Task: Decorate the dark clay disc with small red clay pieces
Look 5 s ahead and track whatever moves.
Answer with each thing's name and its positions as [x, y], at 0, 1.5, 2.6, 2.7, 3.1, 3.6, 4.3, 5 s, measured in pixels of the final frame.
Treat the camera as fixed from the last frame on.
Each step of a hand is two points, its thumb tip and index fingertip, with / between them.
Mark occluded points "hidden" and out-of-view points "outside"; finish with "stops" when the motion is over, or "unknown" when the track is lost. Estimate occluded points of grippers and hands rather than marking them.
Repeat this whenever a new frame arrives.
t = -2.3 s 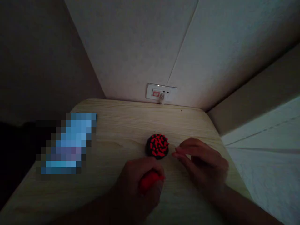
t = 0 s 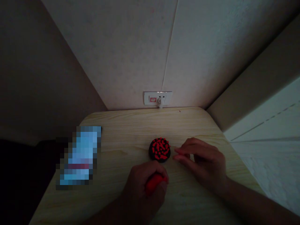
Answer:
small red clay piece: [180, 155] [178, 144] [176, 152] [176, 152] [178, 155] [177, 143] stops
right hand: [174, 155]/[173, 151] [180, 145]/[174, 141] [174, 153]/[173, 151] [174, 153]/[174, 154] [172, 156]/[180, 158] [178, 147]/[173, 140] [181, 145]/[176, 140] [179, 146]/[173, 141]

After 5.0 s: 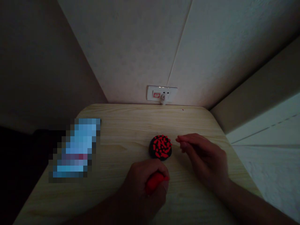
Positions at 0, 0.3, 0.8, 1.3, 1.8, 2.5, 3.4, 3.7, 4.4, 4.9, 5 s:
small red clay piece: [180, 141] [180, 150] [180, 141] [181, 150] [178, 146] [180, 147] [179, 148] [176, 147] [182, 142] [177, 148] [177, 149]
right hand: [182, 145]/[177, 139] [175, 151]/[180, 151] [182, 144]/[176, 138] [180, 148]/[180, 159] [177, 150]/[176, 140] [185, 143]/[180, 150] [177, 149]/[176, 150] [177, 151]/[175, 144] [180, 144]/[181, 140] [179, 148]/[179, 150] [177, 149]/[177, 151]

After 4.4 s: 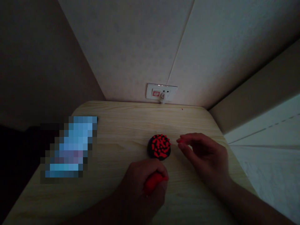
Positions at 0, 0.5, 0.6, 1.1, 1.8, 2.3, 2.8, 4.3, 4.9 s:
small red clay piece: [181, 142] [176, 148] [176, 149] [177, 147] [177, 148] [176, 148] [178, 151] [172, 150] [172, 149]
right hand: [179, 144]/[180, 140] [178, 148]/[178, 150] [176, 149]/[176, 151] [177, 150]/[172, 147] [181, 149]/[175, 153] [179, 152]/[173, 149] [178, 153]/[178, 154] [172, 153]/[171, 152] [173, 152]/[171, 153]

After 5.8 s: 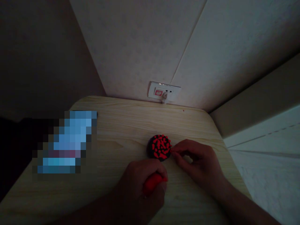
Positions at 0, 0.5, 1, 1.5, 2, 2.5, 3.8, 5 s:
red clay lump: [154, 183] [154, 183] [153, 184] [154, 194] [152, 197] [154, 202] [155, 199] [151, 190]
left hand: [161, 181]/[164, 188] [162, 182]/[165, 187] [161, 182]/[165, 187] [165, 203]/[166, 167] [165, 206]/[163, 174] [163, 220]/[169, 171] [162, 205]/[171, 166] [164, 197]/[162, 182]
right hand: [173, 153]/[170, 154] [173, 154]/[171, 152] [179, 154]/[179, 160] [169, 204]/[159, 193] [173, 208]/[163, 200] [171, 213]/[164, 207] [168, 198]/[167, 200] [196, 183]/[202, 189]

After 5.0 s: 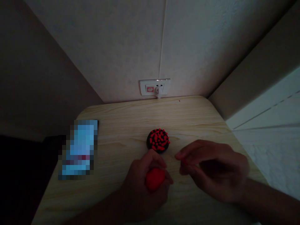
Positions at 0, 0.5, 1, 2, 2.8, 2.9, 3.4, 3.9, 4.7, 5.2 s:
red clay lump: [155, 179] [155, 179] [157, 180] [159, 185] [160, 185] [159, 184] [153, 177] [149, 172] [148, 173] [151, 179]
small red clay piece: [183, 162] [178, 171] [182, 162] [170, 160] [178, 159] [179, 159] [170, 160] [168, 167] [167, 169] [172, 175]
left hand: [167, 183]/[163, 171] [168, 184]/[165, 172] [167, 185]/[167, 172] [168, 187]/[174, 188] [167, 185]/[173, 188] [168, 185]/[174, 188] [170, 177]/[169, 179] [167, 169]/[168, 173] [165, 169]/[166, 176] [167, 175]/[168, 182]
right hand: [187, 166]/[188, 170] [176, 186]/[177, 175] [182, 164]/[176, 166] [175, 164]/[167, 161] [179, 154]/[180, 173] [176, 159]/[176, 169] [173, 165]/[167, 161] [170, 171]/[167, 164] [170, 174]/[166, 173] [174, 180]/[174, 180]

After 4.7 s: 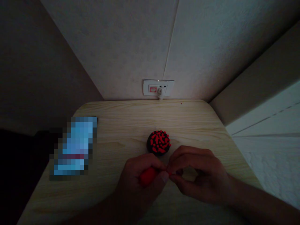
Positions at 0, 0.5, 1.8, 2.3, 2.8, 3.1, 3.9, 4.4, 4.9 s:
red clay lump: [148, 176] [151, 182] [157, 185] [157, 184] [157, 184] [157, 183] [156, 184] stops
small red clay piece: [168, 173] [173, 179] [182, 159] [174, 168] [175, 163] [178, 163] [180, 163] [178, 156] [176, 151]
left hand: [166, 172]/[166, 180] [167, 179]/[168, 186] [169, 189]/[174, 189] [172, 185]/[174, 189] [169, 185]/[173, 188] [171, 184]/[171, 188] [168, 183]/[173, 188] [168, 188]/[170, 195] [171, 190]/[170, 192]
right hand: [171, 178]/[167, 177] [174, 185]/[175, 185] [175, 165]/[175, 158] [174, 173]/[172, 169] [175, 167]/[170, 156] [178, 164]/[172, 160] [175, 169]/[178, 164] [184, 152]/[183, 163] [175, 153]/[174, 149]

